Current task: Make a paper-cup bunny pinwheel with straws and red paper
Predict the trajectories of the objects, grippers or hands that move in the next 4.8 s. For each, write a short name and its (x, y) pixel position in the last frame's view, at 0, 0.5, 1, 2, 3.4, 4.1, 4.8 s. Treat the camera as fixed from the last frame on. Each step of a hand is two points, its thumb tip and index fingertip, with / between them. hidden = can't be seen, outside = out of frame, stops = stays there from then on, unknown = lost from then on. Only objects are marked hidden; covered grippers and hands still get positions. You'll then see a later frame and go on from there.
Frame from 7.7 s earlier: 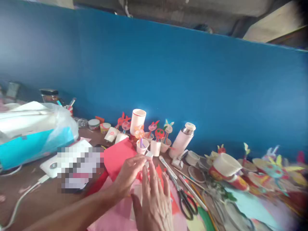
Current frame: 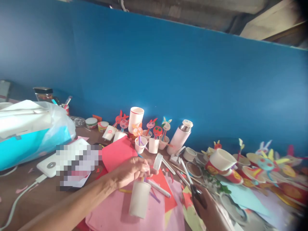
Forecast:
black-handled scissors: (192, 185) (194, 199) stops
small white tape roll: (157, 162) (157, 161) (156, 161) (159, 163) (159, 160) (172, 166) (185, 172)
left hand: (149, 170)/(149, 173) (149, 165)/(149, 168) (149, 166)/(149, 167) (154, 171)/(156, 171) (157, 176)/(159, 179) (141, 167)/(138, 172) (138, 173)/(132, 179)
right hand: (192, 197)/(192, 185) (199, 204)/(195, 195) (200, 197)/(195, 192) (162, 174)/(156, 172) (165, 165)/(165, 166) (188, 169)/(188, 172) (166, 172)/(168, 175)

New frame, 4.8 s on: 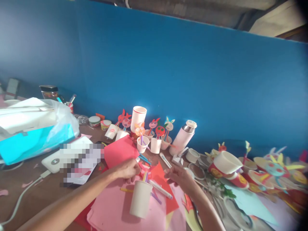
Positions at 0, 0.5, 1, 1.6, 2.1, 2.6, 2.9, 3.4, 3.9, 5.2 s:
white paper cup with straws and red paper bunny: (141, 198) (142, 198) (141, 198) (142, 202) (142, 204) (147, 207) (148, 209) (146, 210) stops
left hand: (140, 173)/(134, 178) (143, 169)/(139, 175) (143, 171)/(144, 173) (144, 181)/(142, 183) (148, 183)/(143, 185) (153, 180)/(147, 184) (153, 182)/(149, 185) (154, 183)/(152, 186) (152, 184)/(152, 185) (153, 183)/(154, 185)
right hand: (168, 173)/(170, 176) (162, 173)/(164, 175) (158, 171)/(160, 176) (157, 174)/(159, 179) (159, 171)/(159, 176) (165, 178)/(164, 182) (165, 181)/(163, 185) (164, 183)/(162, 186) (164, 184)/(161, 187) (163, 183)/(162, 189)

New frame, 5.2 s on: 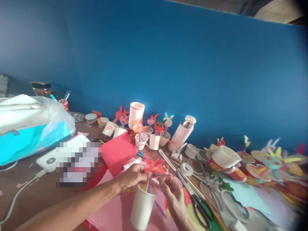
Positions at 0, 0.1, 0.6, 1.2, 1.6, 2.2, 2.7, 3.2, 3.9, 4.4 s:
white paper cup with straws and red paper bunny: (143, 205) (143, 205) (143, 205) (143, 205) (143, 205) (142, 210) (143, 211) (143, 211) (143, 212) (145, 207)
left hand: (152, 180)/(153, 181) (152, 180)/(153, 181) (152, 179)/(151, 180) (151, 179)/(150, 181) (150, 181)/(148, 182) (147, 184)/(146, 184) (150, 185)/(146, 185) (148, 185)/(144, 184) (151, 183)/(147, 186) (150, 181)/(149, 183)
right hand: (162, 180)/(161, 185) (162, 180)/(160, 185) (162, 181)/(160, 185) (164, 179)/(163, 183) (167, 174)/(167, 179) (157, 175)/(157, 179) (156, 174)/(158, 179) (157, 172)/(157, 176) (157, 173)/(155, 168) (158, 173)/(164, 154)

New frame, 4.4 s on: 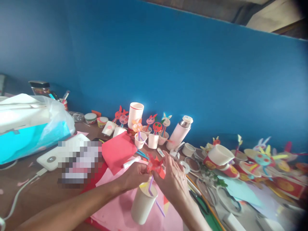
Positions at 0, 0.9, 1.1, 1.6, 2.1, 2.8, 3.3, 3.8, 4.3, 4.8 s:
left hand: (150, 178)/(148, 180) (154, 180)/(153, 182) (154, 180)/(152, 182) (155, 179)/(151, 185) (153, 175)/(147, 181) (155, 172)/(149, 180) (151, 175)/(151, 181) unknown
right hand: (157, 170)/(162, 152) (157, 172)/(165, 153) (157, 172)/(162, 153) (158, 173)/(164, 152) (158, 172)/(163, 151) (157, 172)/(163, 151) (158, 173)/(164, 152) (157, 173)/(163, 151) (157, 174)/(162, 152) (173, 158)/(169, 154)

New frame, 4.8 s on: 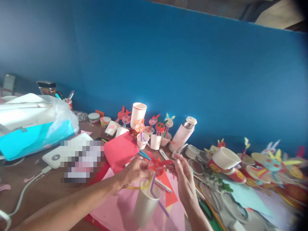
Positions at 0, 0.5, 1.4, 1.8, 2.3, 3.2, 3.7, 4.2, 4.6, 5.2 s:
white paper cup with straws and red paper bunny: (147, 204) (146, 201) (146, 199) (146, 200) (147, 206) (147, 204) (146, 200) (146, 200) (147, 198) (149, 197)
right hand: (176, 160)/(172, 156) (157, 170)/(157, 176) (158, 171)/(157, 179) (160, 170)/(157, 174) (157, 170)/(155, 178) (159, 170)/(159, 178) (163, 168)/(159, 175) (158, 170)/(156, 178) (159, 169)/(155, 177) (155, 172)/(152, 170)

